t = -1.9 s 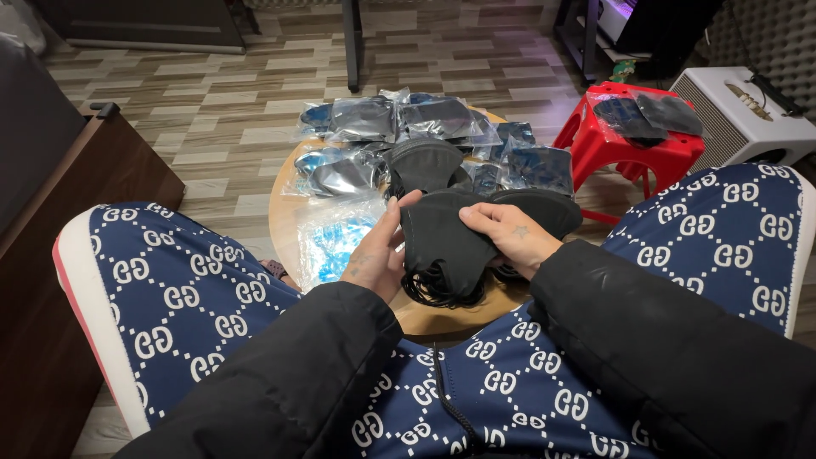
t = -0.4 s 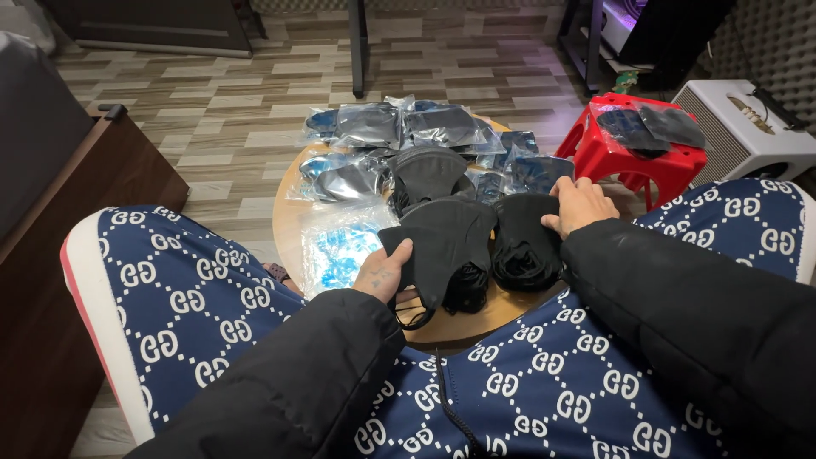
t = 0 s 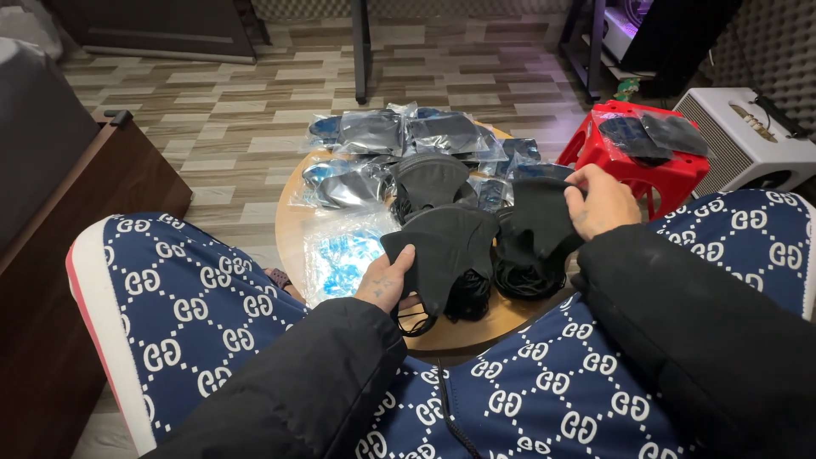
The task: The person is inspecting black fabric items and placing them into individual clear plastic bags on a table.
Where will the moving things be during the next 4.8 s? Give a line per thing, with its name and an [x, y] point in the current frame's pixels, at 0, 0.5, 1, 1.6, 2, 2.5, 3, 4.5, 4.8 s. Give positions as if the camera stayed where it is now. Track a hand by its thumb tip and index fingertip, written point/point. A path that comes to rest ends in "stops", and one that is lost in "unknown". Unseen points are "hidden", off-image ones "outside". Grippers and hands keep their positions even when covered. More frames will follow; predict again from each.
stack of black face masks: [437, 252] [439, 262] [448, 262] [452, 260] [452, 261] [437, 253] [438, 251] [443, 262] [448, 262]
black face mask: [542, 214] [456, 256] [449, 260] hidden hidden hidden hidden hidden hidden
black face mask: hidden [545, 224] [545, 224] [545, 224] [545, 224] [545, 224] [533, 227] [449, 256] hidden
left hand: [418, 243]/[411, 255] [433, 241]/[430, 257] [416, 224]/[429, 254] [402, 217]/[427, 211] [414, 221]/[438, 230] [413, 246]/[407, 258] [417, 245]/[411, 258] [414, 224]/[419, 250] [403, 214]/[428, 214]
right hand: [566, 195]/[567, 189] [475, 245]/[475, 234] [468, 246]/[475, 240] [470, 232]/[463, 249] [468, 231]/[462, 245] [534, 235]/[544, 218] [552, 237]/[569, 210] [470, 246]/[473, 239] [469, 237]/[464, 248]

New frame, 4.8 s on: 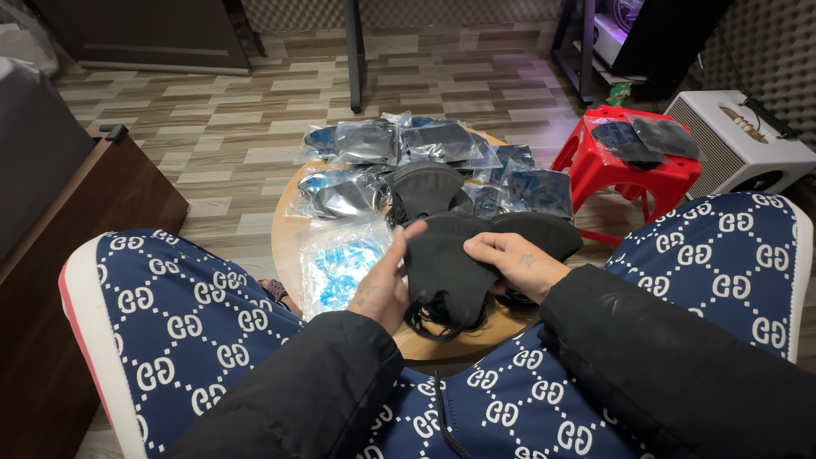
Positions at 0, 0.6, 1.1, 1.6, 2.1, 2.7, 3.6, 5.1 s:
stack of black face masks: [447, 270] [452, 267] [434, 258] [437, 262] [428, 259] [443, 270] [449, 266] [437, 260]
black face mask: [541, 232] [541, 232] [541, 232] [529, 236] [470, 272] [446, 270] hidden hidden
left hand: [401, 224]/[426, 223] [423, 236]/[439, 250] [407, 254]/[396, 264] [413, 256]/[404, 266] [417, 251]/[409, 262] [423, 243]/[427, 262] [404, 229]/[428, 232] [417, 252]/[407, 259]
right hand: [468, 245]/[463, 256] [467, 240]/[462, 254] [534, 241]/[546, 217] [550, 222]/[560, 212] [492, 252]/[484, 245] [463, 258]/[468, 252] [467, 240]/[463, 257] [561, 207]/[559, 204]

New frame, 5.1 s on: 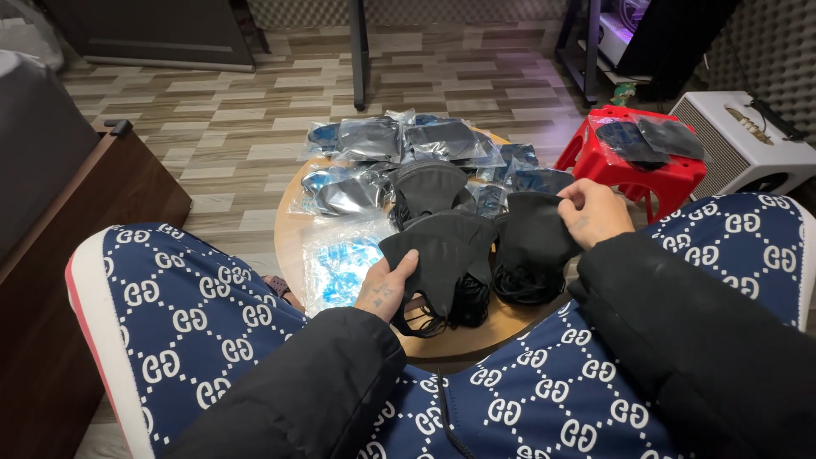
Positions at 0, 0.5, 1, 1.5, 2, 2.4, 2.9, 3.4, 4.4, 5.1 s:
stack of black face masks: [437, 258] [438, 268] [449, 268] [449, 263] [452, 266] [430, 257] [437, 259] [434, 258] [449, 272] [449, 265]
black face mask: [537, 227] [458, 266] [451, 268] hidden hidden hidden hidden hidden hidden hidden
black face mask: hidden hidden [537, 243] [537, 243] [537, 243] [537, 243] [537, 243] [538, 247] [453, 280] hidden
left hand: [417, 250]/[407, 256] [437, 251]/[427, 261] [430, 222]/[430, 253] [397, 219]/[424, 216] [427, 233]/[438, 244] [409, 255]/[404, 267] [422, 256]/[412, 266] [414, 252]/[407, 261] [429, 234]/[427, 255] [414, 236]/[429, 245]
right hand: [561, 205]/[560, 202] [479, 250]/[476, 239] [469, 251]/[475, 246] [469, 232]/[470, 256] [466, 236]/[465, 254] [522, 236]/[532, 221] [547, 236]/[562, 213] [560, 205]/[561, 209] [468, 244]/[471, 249] [463, 230]/[462, 247]

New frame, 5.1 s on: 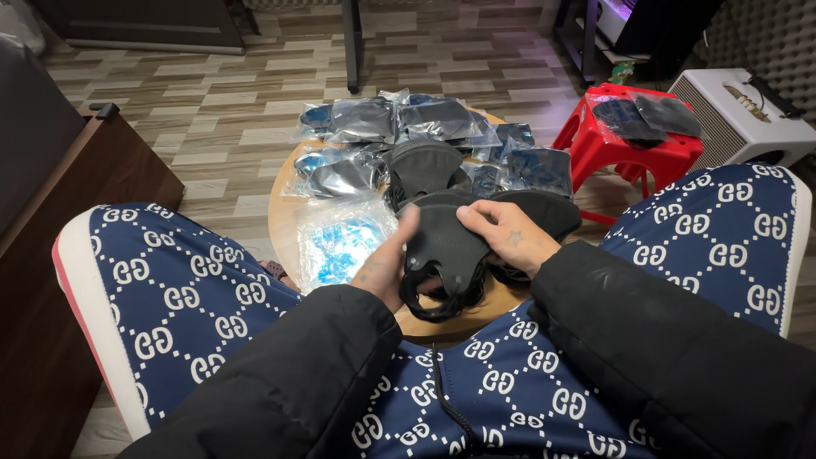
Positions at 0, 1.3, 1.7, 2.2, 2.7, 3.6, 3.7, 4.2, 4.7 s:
stack of black face masks: [445, 246] [428, 237] [432, 247] [443, 249] [445, 247] [454, 229] [458, 222] stops
clear plastic bag: [342, 244] [342, 244] [342, 244] [342, 244] [342, 244] [342, 244] [342, 244] [359, 249] [364, 245]
black face mask: [541, 210] [535, 207] [446, 246] [444, 249] hidden hidden hidden hidden hidden
left hand: [409, 217]/[424, 227] [406, 229]/[396, 235] [423, 230]/[414, 234] [420, 203]/[423, 230] [394, 200]/[419, 198] [393, 222]/[384, 224] [377, 241]/[359, 230] [348, 242]/[312, 230] [339, 245]/[300, 226]
right hand: [459, 211]/[458, 228] [565, 176]/[562, 173] [471, 237]/[470, 229] [467, 232]/[473, 226] [464, 216]/[463, 236] [467, 214]/[474, 220] stops

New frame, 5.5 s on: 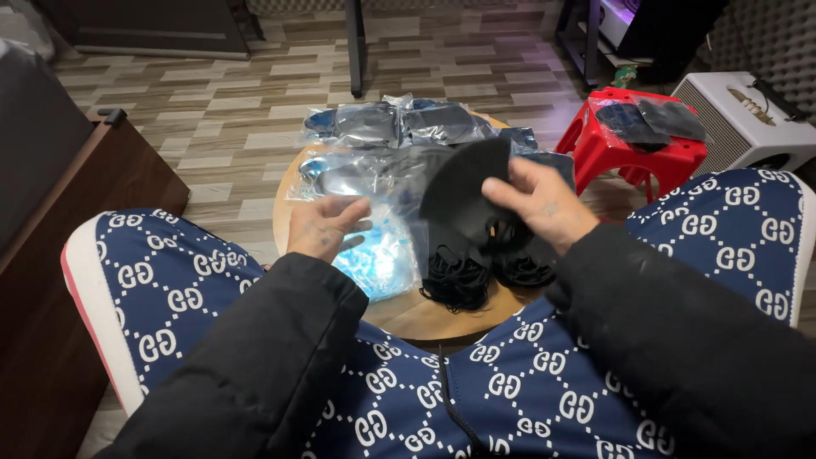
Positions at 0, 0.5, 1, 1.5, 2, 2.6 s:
stack of black face masks: [467, 194] [479, 167] [470, 209] [468, 221] [458, 229] [450, 168]
clear plastic bag: [376, 204] [428, 218] [440, 226] [460, 225] [452, 224] [444, 165]
left hand: [374, 200]/[361, 200] [424, 216]/[417, 203] [440, 221]/[431, 204] [413, 189]/[378, 160] [432, 215]/[422, 211] [436, 187]/[434, 189]
right hand: [480, 184]/[481, 173] [482, 169]/[474, 152] [467, 212]/[458, 202] [482, 213]/[476, 209] [474, 209]/[471, 207] [479, 223]/[477, 231]

